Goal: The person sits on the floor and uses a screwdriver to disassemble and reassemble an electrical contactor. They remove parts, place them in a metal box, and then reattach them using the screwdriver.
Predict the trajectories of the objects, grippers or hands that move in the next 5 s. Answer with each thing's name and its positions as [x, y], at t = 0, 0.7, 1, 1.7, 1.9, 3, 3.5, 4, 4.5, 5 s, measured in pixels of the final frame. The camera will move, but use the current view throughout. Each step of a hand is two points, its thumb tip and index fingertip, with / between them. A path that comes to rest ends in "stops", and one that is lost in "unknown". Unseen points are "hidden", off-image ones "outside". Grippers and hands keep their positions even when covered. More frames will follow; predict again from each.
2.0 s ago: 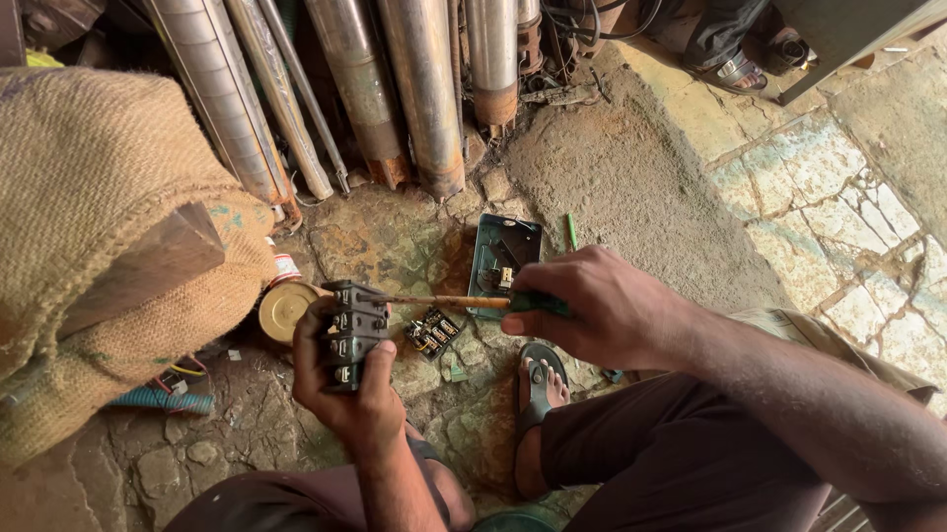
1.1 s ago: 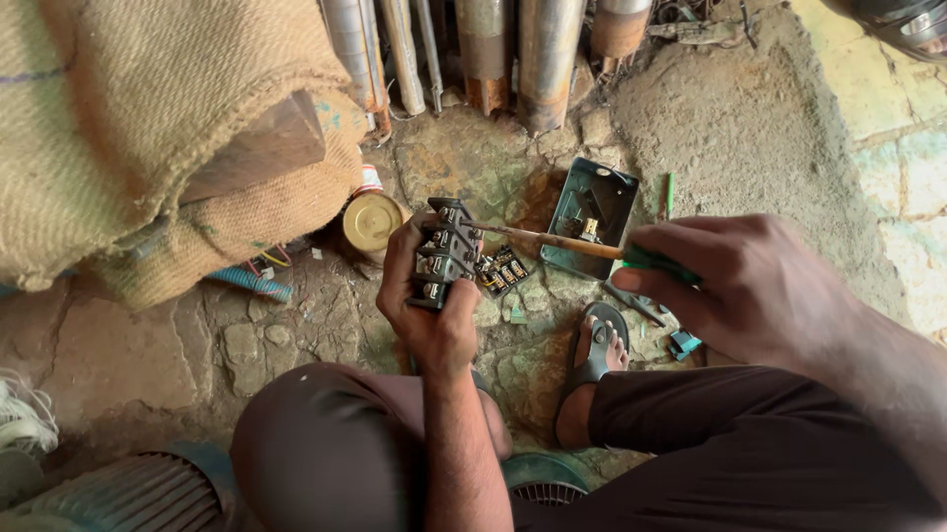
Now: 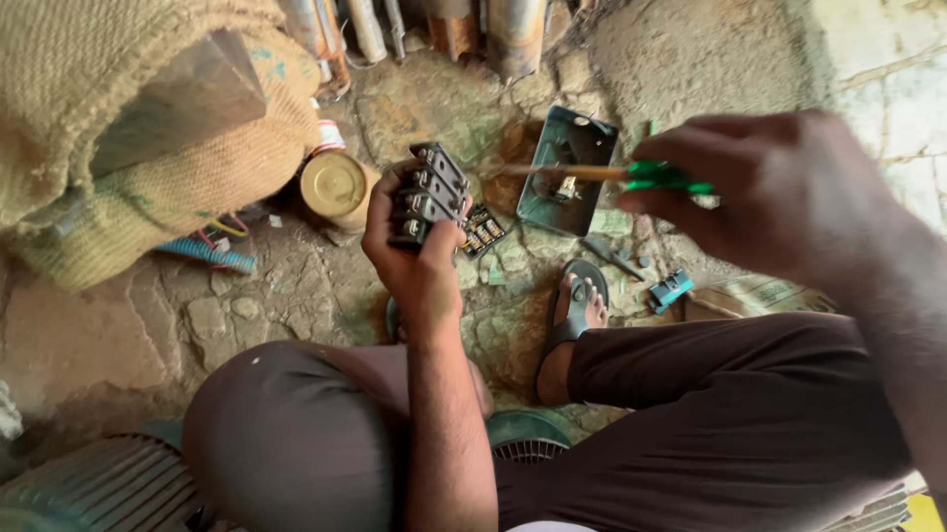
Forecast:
black contactor terminal block: [431, 197] [455, 209] [472, 213] [412, 198] [355, 210] [318, 234] [297, 245] [310, 245] [343, 236] [464, 213]
green-handled screwdriver: [599, 173] [622, 163] [624, 185] [636, 147] [663, 203] [548, 303] [538, 335] [551, 298] [626, 175] [639, 196]
left hand: [447, 226]/[418, 169] [380, 217]/[436, 162] [398, 217]/[450, 174] [321, 255]/[377, 170] [277, 291]/[294, 191] [244, 320]/[272, 233] [233, 349]/[236, 223] [241, 345]/[244, 235] [257, 331]/[288, 218] [461, 241]/[454, 178]
right hand: [634, 209]/[650, 183] [651, 186]/[661, 152] [648, 208]/[654, 171] [661, 183]/[665, 136] [659, 213]/[644, 168] [610, 302]/[594, 288] [606, 366]/[597, 344] [612, 334]/[606, 311] [667, 215]/[678, 197] [657, 222]/[658, 199]

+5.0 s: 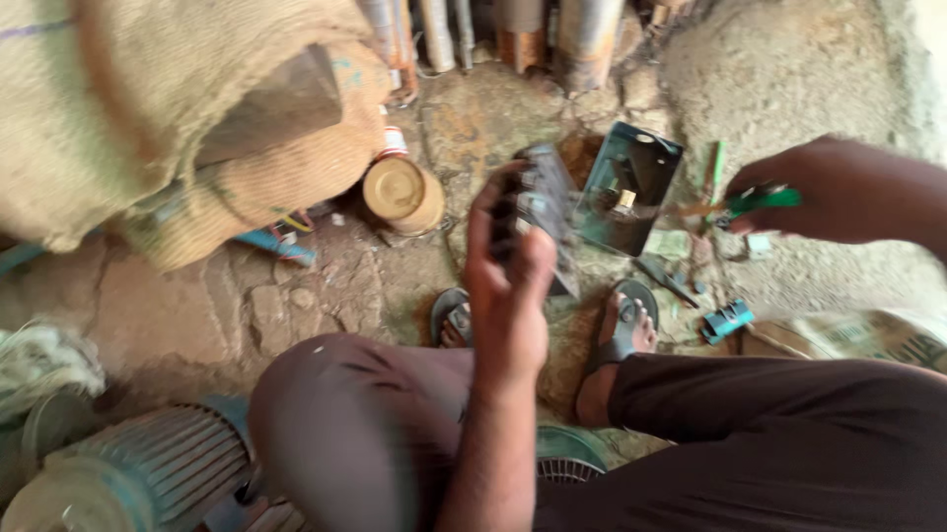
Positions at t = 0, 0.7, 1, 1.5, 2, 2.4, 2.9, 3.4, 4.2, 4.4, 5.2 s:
black contactor terminal block: [537, 214] [578, 184] [606, 169] [652, 198] [687, 202] [679, 177] [674, 173] [683, 163] [685, 161] [683, 162] [698, 181]
green-handled screwdriver: [718, 208] [603, 284] [599, 272] [592, 249] stops
open dark teal metal box: [629, 189] [629, 189] [629, 189] [629, 189] [632, 190] [601, 209] [617, 199] [600, 219] stops
left hand: [534, 244]/[528, 178] [592, 193]/[560, 161] [635, 180]/[589, 159] [683, 213]/[642, 170] [591, 190]/[574, 172] [578, 230]/[564, 221] [606, 180]/[595, 150] [578, 209]/[584, 195] [578, 208]/[579, 203] stops
right hand: [733, 237]/[736, 212] [619, 293]/[606, 276] [593, 299]/[590, 290] [637, 245]/[655, 206] [694, 228]/[706, 208] [677, 201]/[687, 178] [673, 197]/[688, 174] [677, 185]/[696, 169] [678, 186]/[694, 168] [677, 187]/[694, 167] [698, 202]/[713, 188]

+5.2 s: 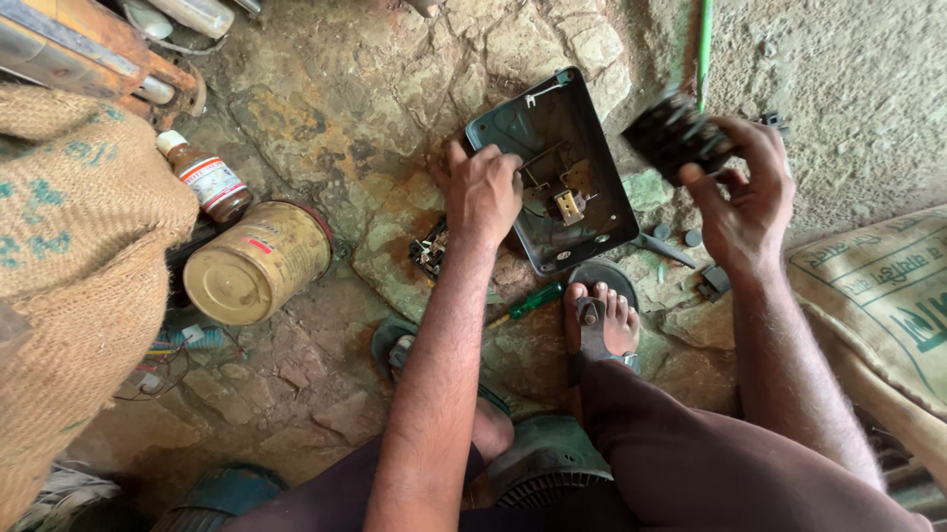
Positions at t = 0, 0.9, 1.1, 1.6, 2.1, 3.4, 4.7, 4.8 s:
black contactor terminal block: [678, 136] [647, 118] stops
right hand: [684, 163]/[712, 124] [610, 189]/[633, 154] [590, 230]/[560, 180] [592, 217]/[557, 159] [592, 218]/[560, 162] [574, 229]/[530, 185] [578, 165]/[556, 141] [593, 164]/[566, 146]

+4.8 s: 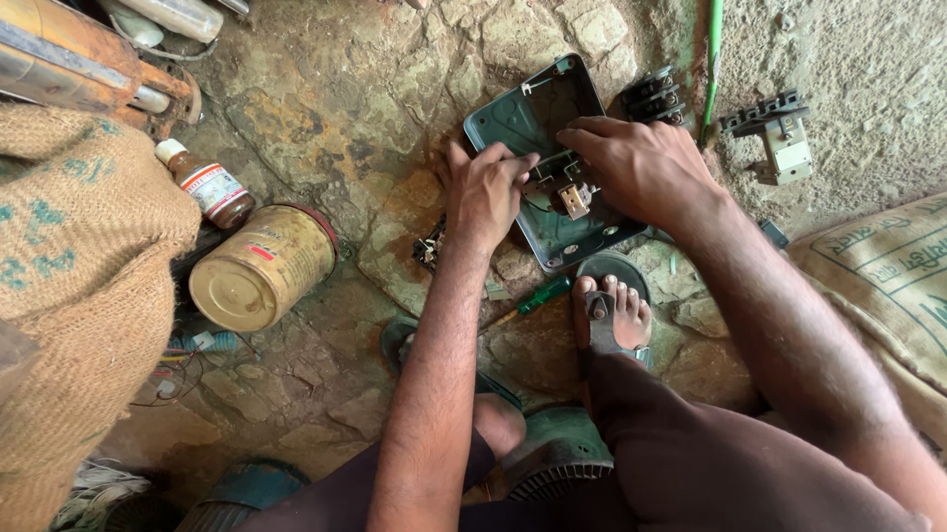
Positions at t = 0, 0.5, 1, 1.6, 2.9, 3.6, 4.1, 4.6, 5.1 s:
black contactor terminal block: [653, 100] [653, 100] [653, 100] [653, 100] [653, 100] [653, 100] [653, 100] [650, 117] [580, 115]
left hand: [515, 182]/[532, 159] [529, 205]/[535, 162] [528, 197]/[527, 151] [530, 187]/[510, 126] [525, 198]/[521, 159] [533, 200]/[538, 162] [539, 216]/[539, 172] [531, 214]/[542, 170] [532, 213]/[551, 169]
right hand: [600, 157]/[571, 138] [592, 156]/[563, 146] [590, 160]/[579, 153] [588, 163]/[585, 160] [589, 167]/[584, 166] [587, 171]/[576, 166] [601, 131]/[587, 137] [655, 138]/[691, 92] [609, 133]/[602, 93]

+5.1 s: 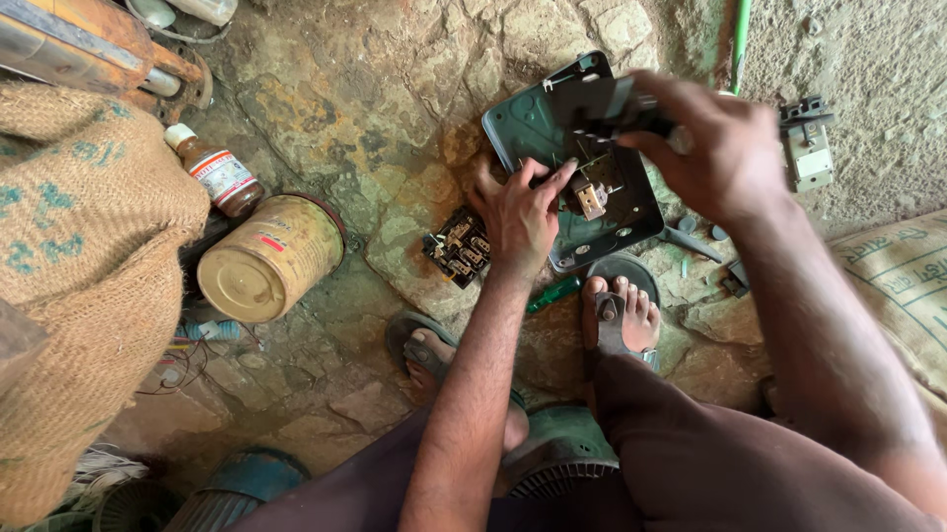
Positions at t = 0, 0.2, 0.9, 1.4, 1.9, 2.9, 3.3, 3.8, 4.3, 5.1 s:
black contactor terminal block: [610, 109] [563, 115] [551, 127] [546, 122] [544, 124] [549, 127] [548, 133] [549, 140] [551, 148] [559, 157]
left hand: [546, 207]/[569, 163] [545, 206]/[571, 165] [543, 198]/[567, 164] [540, 205]/[565, 160] [543, 198]/[566, 158] [541, 204]/[555, 163] [542, 203]/[554, 157] [544, 206]/[556, 161] [550, 207]/[554, 171] [555, 194]/[517, 133]
right hand: [636, 129]/[633, 86] [579, 122]/[553, 93] [591, 109]/[562, 89] [567, 131]/[566, 92] [570, 128]/[565, 88] [572, 136]/[568, 94] [572, 137]/[571, 105] [578, 131]/[572, 113] [577, 134]/[568, 116] [596, 140]/[562, 126]

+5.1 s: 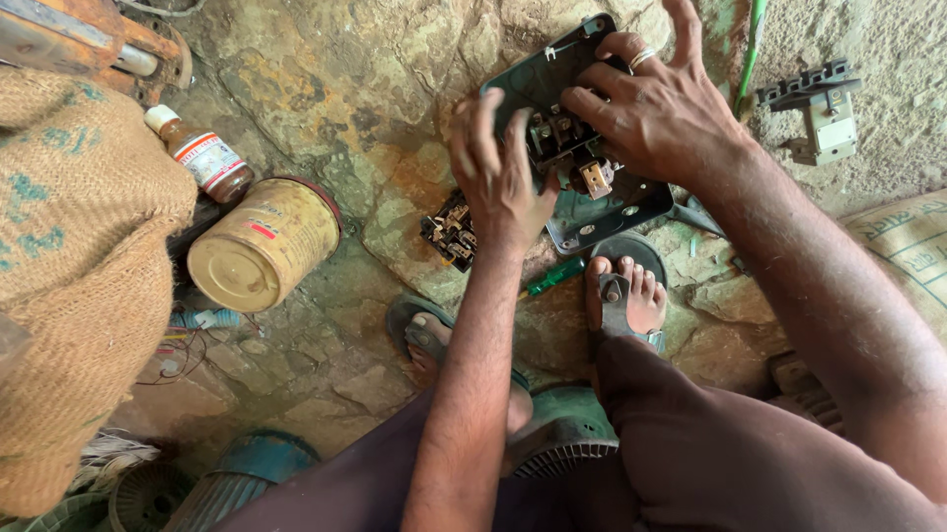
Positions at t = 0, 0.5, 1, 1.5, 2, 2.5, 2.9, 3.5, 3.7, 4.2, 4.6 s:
black contactor terminal block: [564, 134] [563, 139] [564, 143] [572, 146] [575, 142] [577, 147] stops
open dark teal metal box: [577, 134] [575, 134] [574, 137] [576, 144] [574, 152] stops
left hand: [559, 175]/[519, 110] [549, 176]/[522, 110] [553, 162]/[519, 105] [535, 183]/[519, 119] [557, 173]/[530, 128] [555, 175]/[540, 137] [548, 182]/[537, 135] [558, 175]/[537, 139] stops
right hand: [603, 115]/[567, 101] [593, 107]/[584, 109] [593, 109]/[580, 100] [606, 138]/[589, 107] [618, 111]/[594, 84] [574, 79]/outside [603, 75]/[592, 67] [604, 67]/[596, 50] [599, 70]/[576, 32] [591, 65]/[569, 26] [584, 77]/[572, 34]

